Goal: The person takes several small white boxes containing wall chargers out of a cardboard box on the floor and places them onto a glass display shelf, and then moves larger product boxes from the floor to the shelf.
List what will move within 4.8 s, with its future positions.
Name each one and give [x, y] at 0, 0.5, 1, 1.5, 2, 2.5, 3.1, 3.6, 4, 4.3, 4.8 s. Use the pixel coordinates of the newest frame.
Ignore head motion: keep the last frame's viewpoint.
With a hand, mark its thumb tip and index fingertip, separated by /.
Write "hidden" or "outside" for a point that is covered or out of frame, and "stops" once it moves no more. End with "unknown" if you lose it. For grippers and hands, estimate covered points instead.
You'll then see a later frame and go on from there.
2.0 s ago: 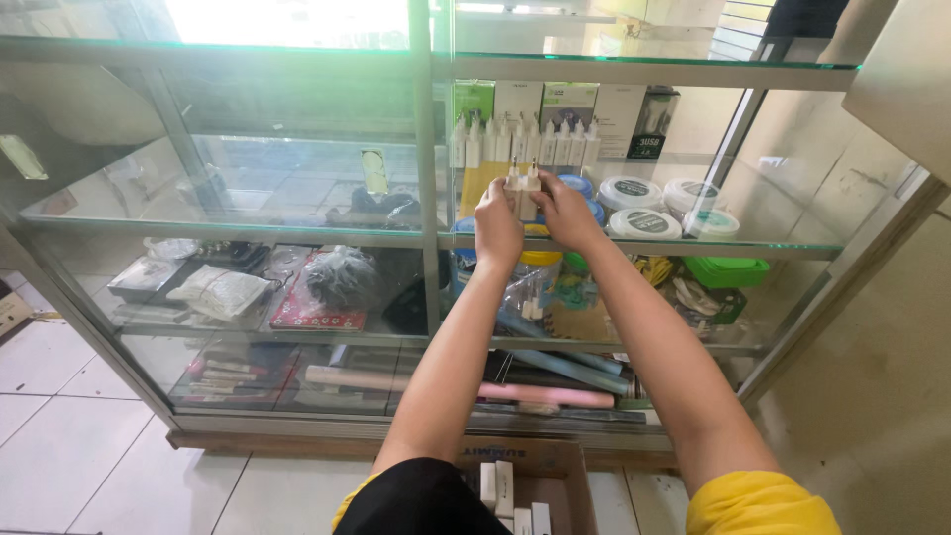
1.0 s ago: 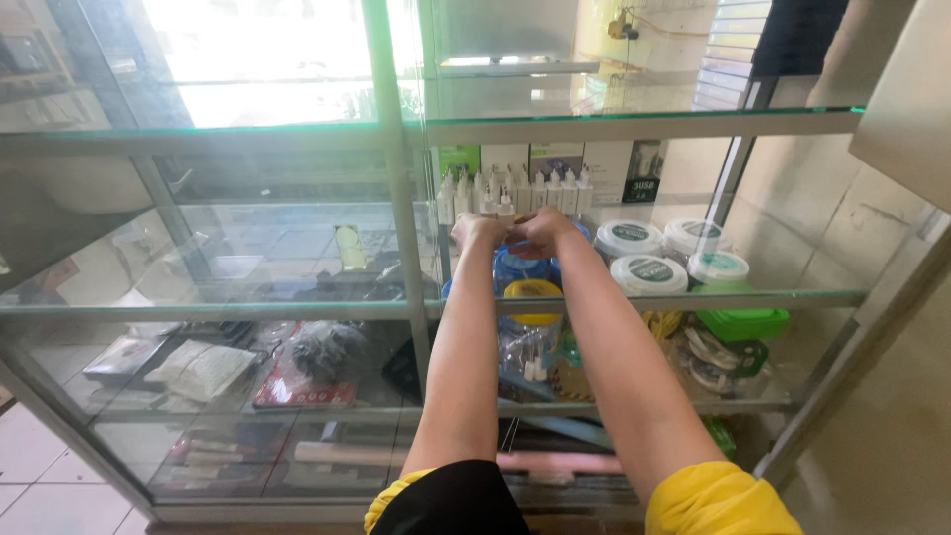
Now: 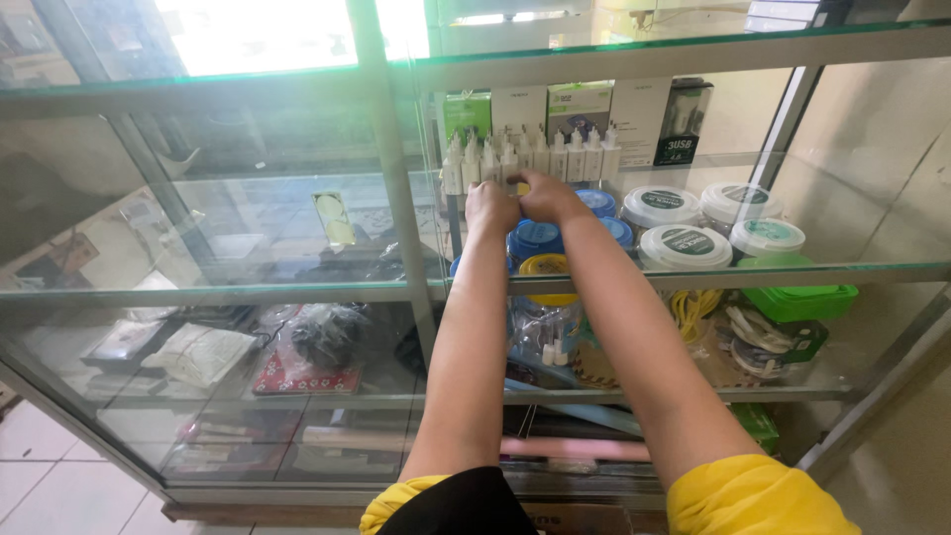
left hand: [518, 198]/[498, 194] [515, 200]/[495, 190] [518, 256]/[521, 238] outside outside outside outside outside outside outside outside
right hand: [509, 203]/[510, 178] [512, 207]/[509, 183] [531, 248]/[525, 232] outside/[572, 509] outside outside outside outside outside outside outside

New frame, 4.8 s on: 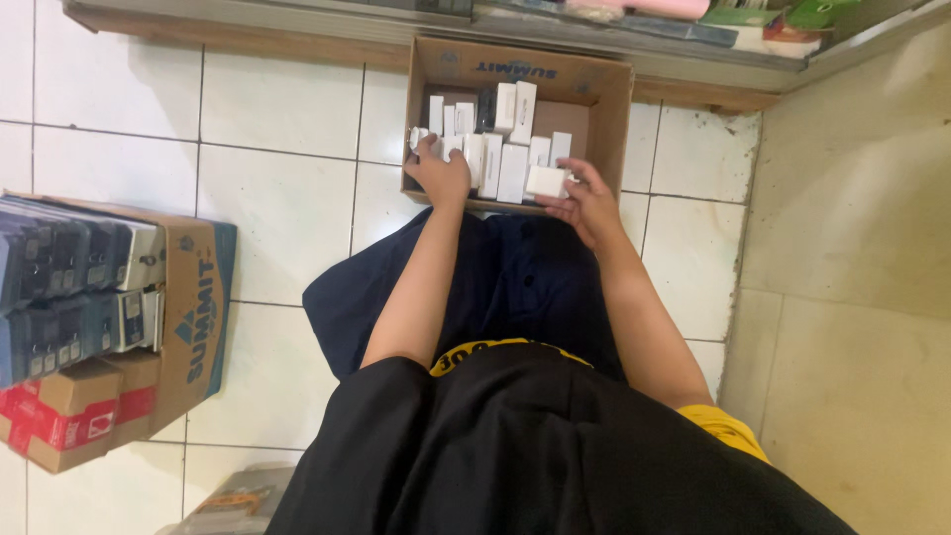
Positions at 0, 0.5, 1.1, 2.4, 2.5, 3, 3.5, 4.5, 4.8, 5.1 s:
white wall charger: [547, 181] [546, 177] [554, 176] outside outside hidden outside hidden hidden hidden
white wall charger: [422, 141] [422, 131] [434, 128] outside outside hidden hidden hidden hidden hidden
left hand: [453, 153]/[432, 136] [470, 144]/[420, 120] [446, 138]/[435, 119] outside outside unknown
right hand: [568, 181]/[560, 162] [570, 167]/[555, 162] [558, 177]/[559, 162] outside outside outside outside outside outside outside

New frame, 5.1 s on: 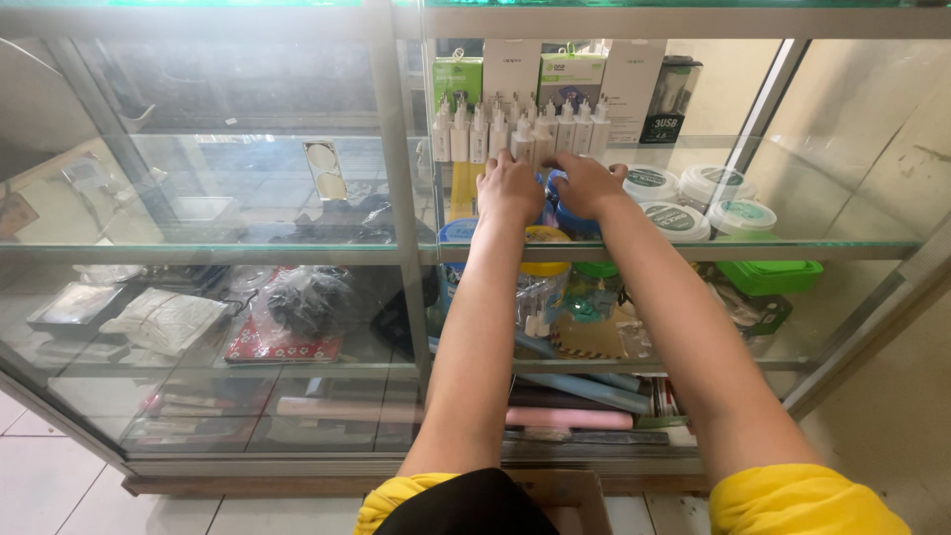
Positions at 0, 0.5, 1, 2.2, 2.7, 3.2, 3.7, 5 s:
left hand: [530, 184]/[522, 166] [534, 193]/[518, 159] [538, 179]/[517, 145] outside outside outside outside outside
right hand: [558, 182]/[549, 163] [543, 193]/[549, 153] [549, 190]/[536, 151] outside outside outside outside outside

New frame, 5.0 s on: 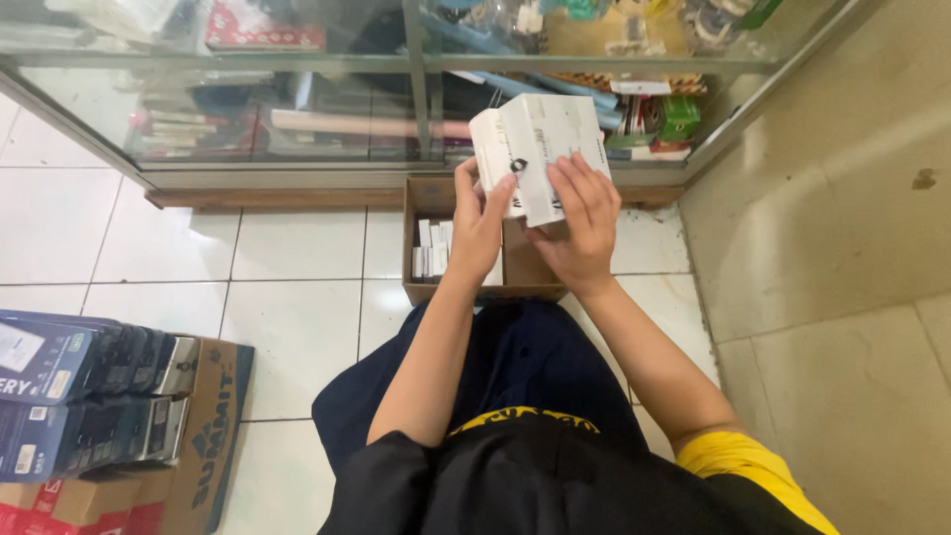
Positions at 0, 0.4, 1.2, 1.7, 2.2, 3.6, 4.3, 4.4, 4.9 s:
stack of white printed product boxes: [541, 156] [556, 159] [536, 145] outside outside outside outside outside outside
left hand: [505, 182]/[493, 161] [530, 212]/[477, 132] [541, 161]/[493, 104] outside outside outside outside outside outside
right hand: [528, 224]/[547, 170] [541, 218]/[610, 155] [547, 165]/[562, 131] outside outside outside outside outside outside

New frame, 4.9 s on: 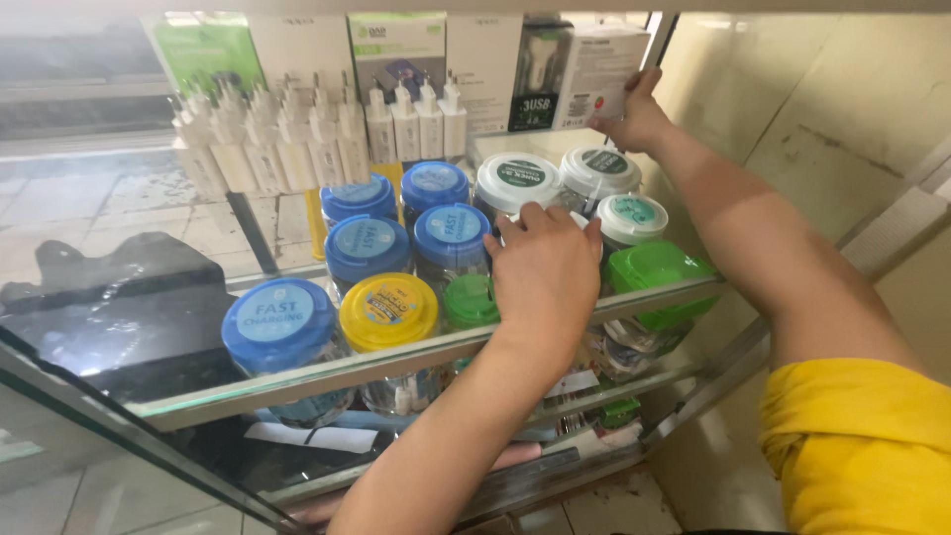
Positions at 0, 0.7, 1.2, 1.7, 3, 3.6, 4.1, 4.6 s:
left hand: [597, 227]/[548, 232] [545, 313]/[531, 291] outside outside outside outside outside outside
right hand: [595, 122]/[640, 76] [615, 257]/[625, 228] outside/[491, 504] outside outside outside outside outside

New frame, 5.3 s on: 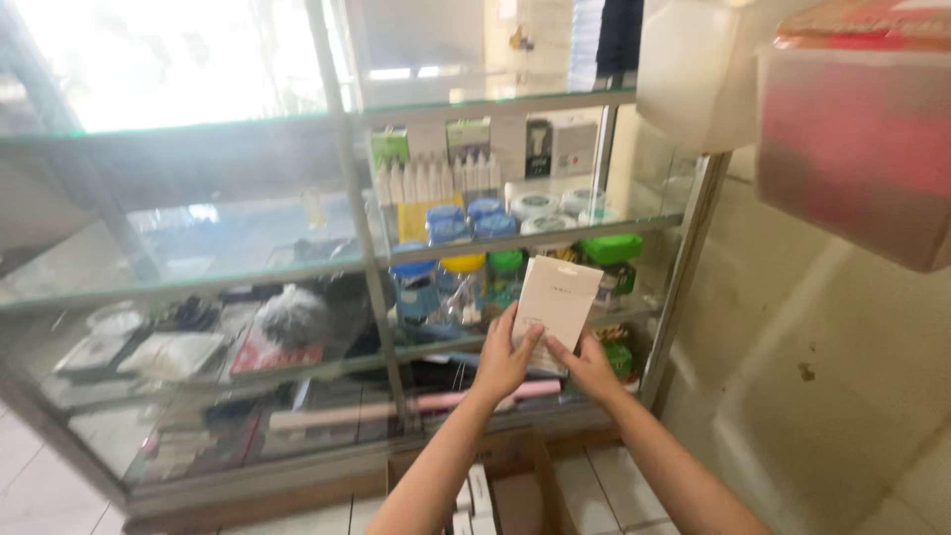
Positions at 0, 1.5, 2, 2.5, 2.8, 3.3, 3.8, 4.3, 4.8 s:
stack of slim white OPPO boxes: [554, 311] [530, 156] [521, 150] [524, 149] [525, 148] [519, 163] [519, 163] hidden hidden
left hand: [538, 330]/[514, 304] [520, 199]/[500, 174] [523, 207]/[526, 203] [524, 206]/[527, 200] [526, 202]/[529, 197] [526, 219]/[530, 209] [513, 273]/[505, 248] [468, 451]/[453, 416] outside
right hand: [551, 341]/[554, 319] [531, 181]/[541, 166] [531, 177]/[534, 162] [533, 177]/[533, 165] [533, 174]/[534, 165] [533, 195]/[547, 179] [546, 247]/[556, 226] [495, 441]/[503, 401] outside/[512, 520]

